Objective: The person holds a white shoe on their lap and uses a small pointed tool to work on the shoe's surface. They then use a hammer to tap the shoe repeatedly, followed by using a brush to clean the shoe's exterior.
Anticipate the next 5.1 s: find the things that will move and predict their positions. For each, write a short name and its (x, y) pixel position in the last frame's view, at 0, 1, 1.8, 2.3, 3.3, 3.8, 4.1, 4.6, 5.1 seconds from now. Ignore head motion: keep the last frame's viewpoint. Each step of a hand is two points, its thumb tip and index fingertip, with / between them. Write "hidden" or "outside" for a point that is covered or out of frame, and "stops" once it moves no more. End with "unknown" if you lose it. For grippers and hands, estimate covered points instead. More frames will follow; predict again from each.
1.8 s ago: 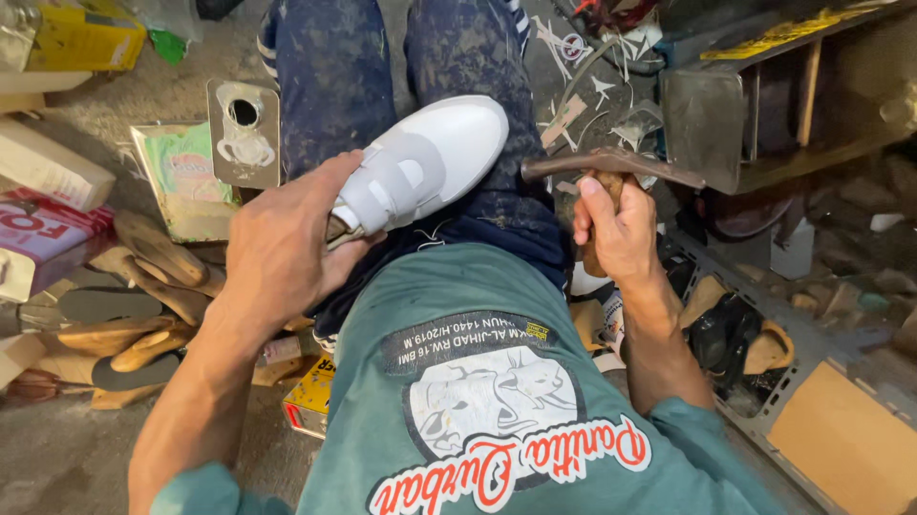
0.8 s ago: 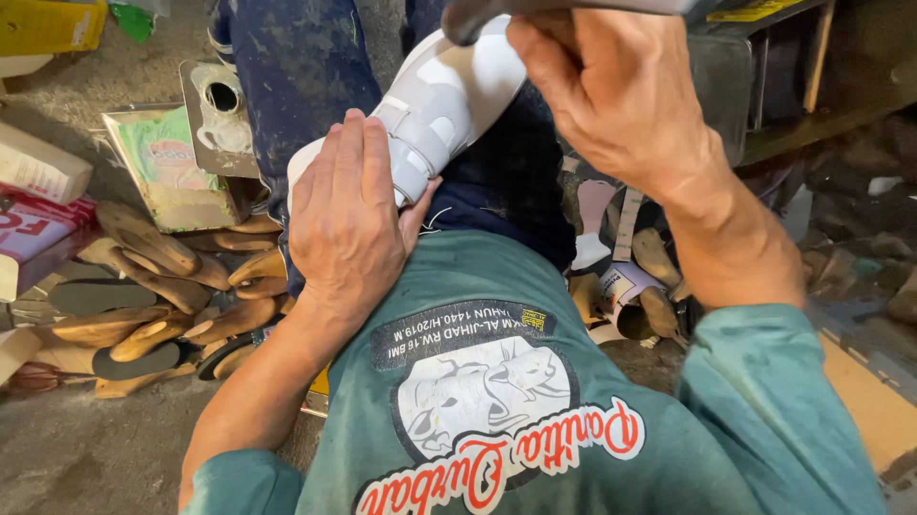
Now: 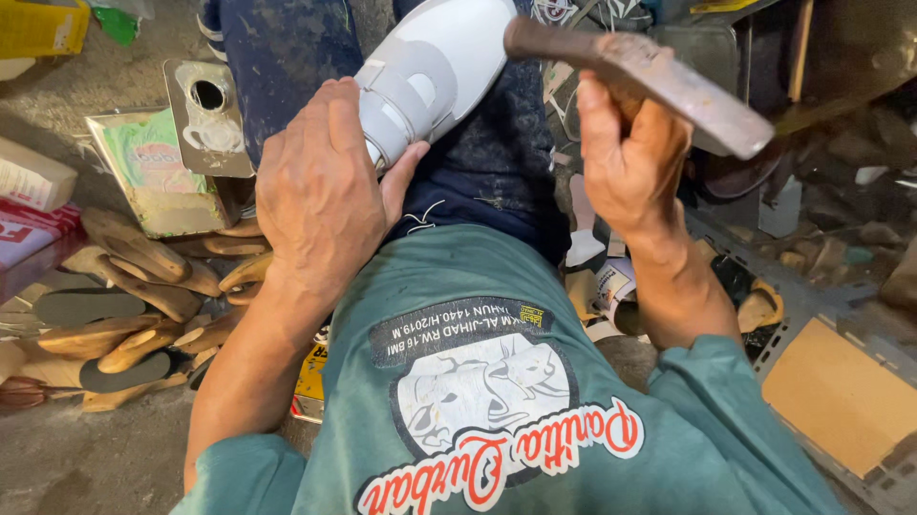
white shoe with grey straps: (405, 93) (429, 78) (427, 55) (428, 52) (423, 59) (425, 57) (426, 65) (418, 73) (425, 66)
hammer with wooden handle: (633, 89) (493, 183) stops
left hand: (422, 151)/(353, 98) (429, 146)/(359, 82) (434, 128)/(363, 64) (434, 128)/(364, 64) (433, 128)/(364, 68) (428, 128)/(360, 70) (430, 135)/(362, 77) (427, 134)/(354, 84) (433, 128)/(360, 75)
right hand: (584, 97)/(599, 73) (503, 121)/(505, 50) (500, 103)/(504, 31) (502, 106)/(503, 38) (501, 94)/(503, 21) (600, 47)/(601, 15) (493, 211)/(522, 194) (483, 121)/(495, 32) (499, 93)/(497, 18)

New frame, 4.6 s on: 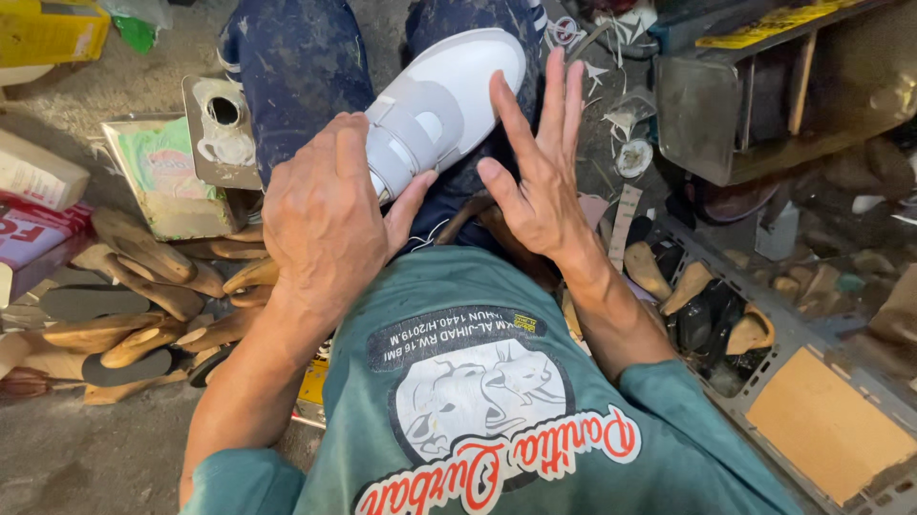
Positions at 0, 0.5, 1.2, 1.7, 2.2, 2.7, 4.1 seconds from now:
right hand: (484, 168)/(498, 84) (500, 141)/(500, 68) (502, 149)/(505, 81) (501, 147)/(504, 80) (504, 160)/(508, 93) (500, 143)/(506, 72) (534, 173)/(524, 128)

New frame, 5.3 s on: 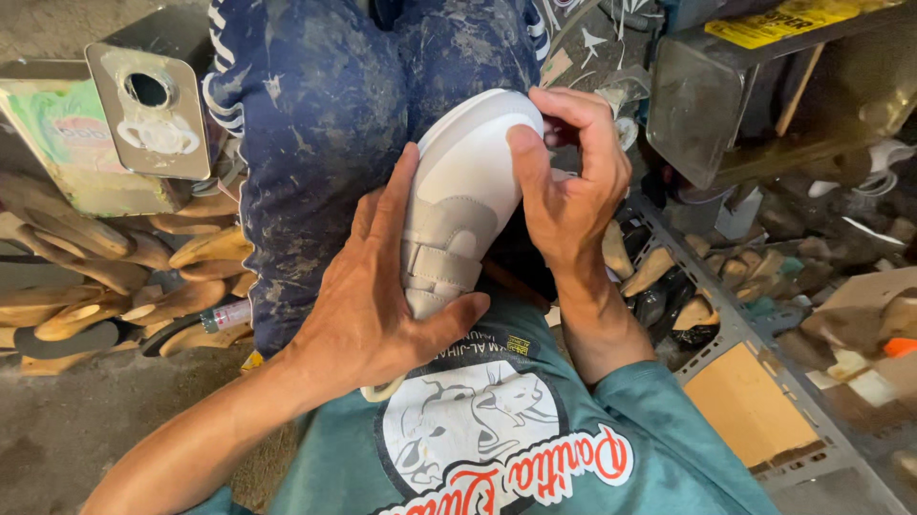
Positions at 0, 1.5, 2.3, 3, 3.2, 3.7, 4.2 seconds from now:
white shoe with grey straps: (451, 229) (443, 240) (438, 238) (420, 277) (438, 379) (430, 293) (421, 247)
left hand: (476, 312)/(406, 152) (468, 309)/(402, 155) (461, 311)/(399, 155) (416, 363)/(406, 190) (426, 494)/(435, 299) (428, 369)/(409, 215) (417, 313)/(403, 164)
right hand: (525, 139)/(538, 106) (517, 138)/(533, 111) (511, 138)/(529, 116) (547, 243)/(574, 166) (585, 338)/(620, 252) (519, 254)/(537, 193) (500, 190)/(520, 151)

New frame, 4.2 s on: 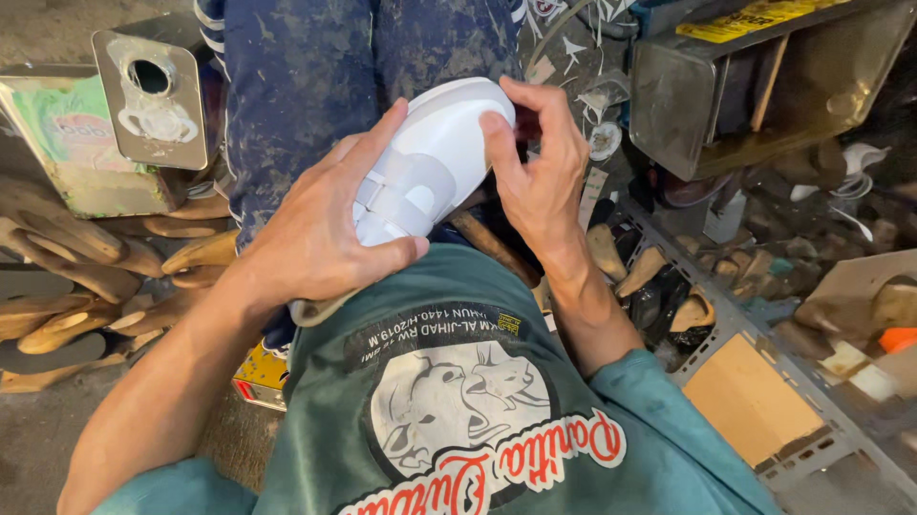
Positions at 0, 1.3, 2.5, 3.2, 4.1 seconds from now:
right hand: (493, 128)/(510, 94) (496, 135)/(517, 107) (500, 137)/(522, 110) (570, 84)/(534, 82) (476, 217)/(487, 144)

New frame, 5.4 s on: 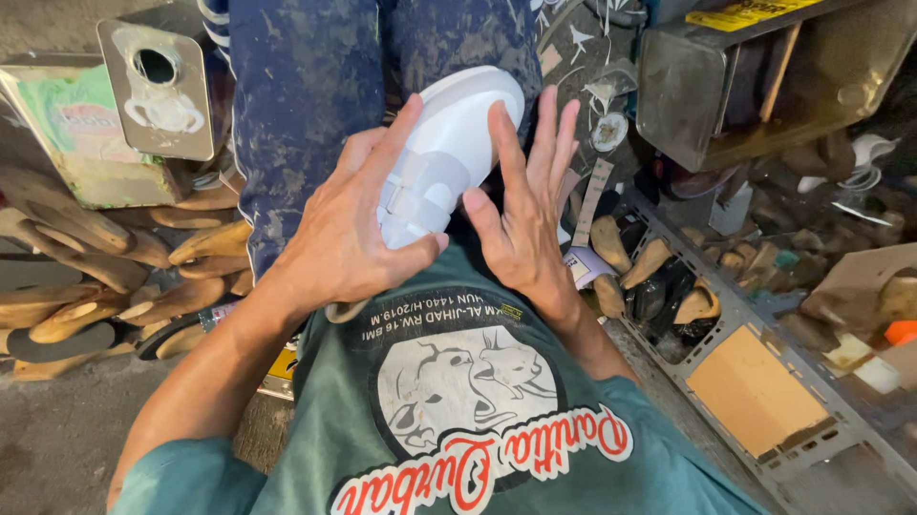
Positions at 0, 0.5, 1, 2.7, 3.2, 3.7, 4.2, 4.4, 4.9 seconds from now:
white shoe with grey straps: (433, 180) (434, 181) (434, 181) (400, 122) (431, 130) (433, 134) (429, 143) stops
pale rubber cleaning strip: hidden hidden hidden hidden (543, 82) (529, 80) (528, 81) (549, 156) (518, 89)
left hand: (438, 250)/(414, 106) (436, 253)/(415, 106) (434, 253)/(415, 107) (423, 198)/(351, 38) (452, 214)/(377, 49) (455, 212)/(381, 59) (449, 226)/(377, 68) (447, 226)/(374, 67) (447, 232)/(377, 77)
right hand: (472, 199)/(501, 116) (471, 220)/(496, 139) (476, 221)/(499, 145) unknown

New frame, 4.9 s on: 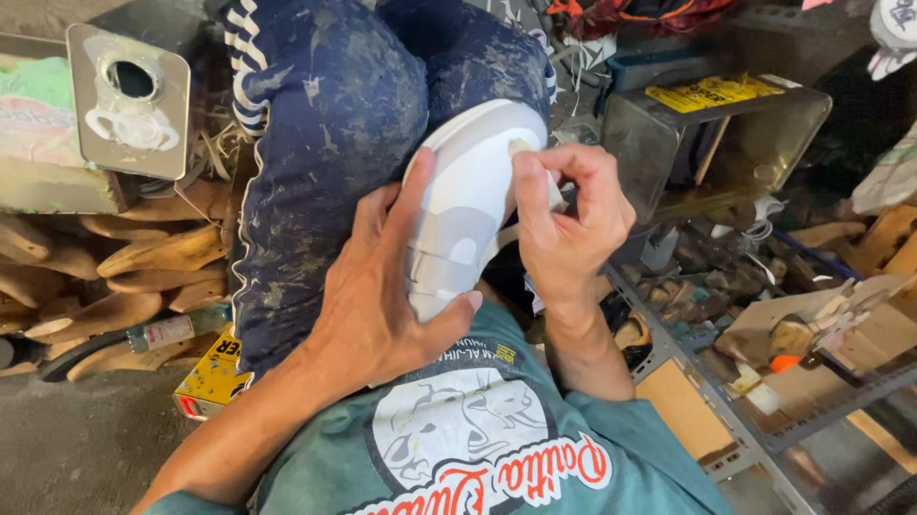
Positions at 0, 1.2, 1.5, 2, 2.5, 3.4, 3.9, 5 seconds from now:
pale rubber cleaning strip: (550, 197) (588, 219) (541, 195) (540, 187) (528, 198) (596, 190) (557, 219) (535, 203)
right hand: (532, 170)/(544, 184) (621, 147)/(616, 150) (525, 162)/(538, 175) (525, 153)/(538, 171) (529, 156)/(541, 172) (625, 115)/(627, 130) (543, 186)/(552, 199) (526, 170)/(537, 185)

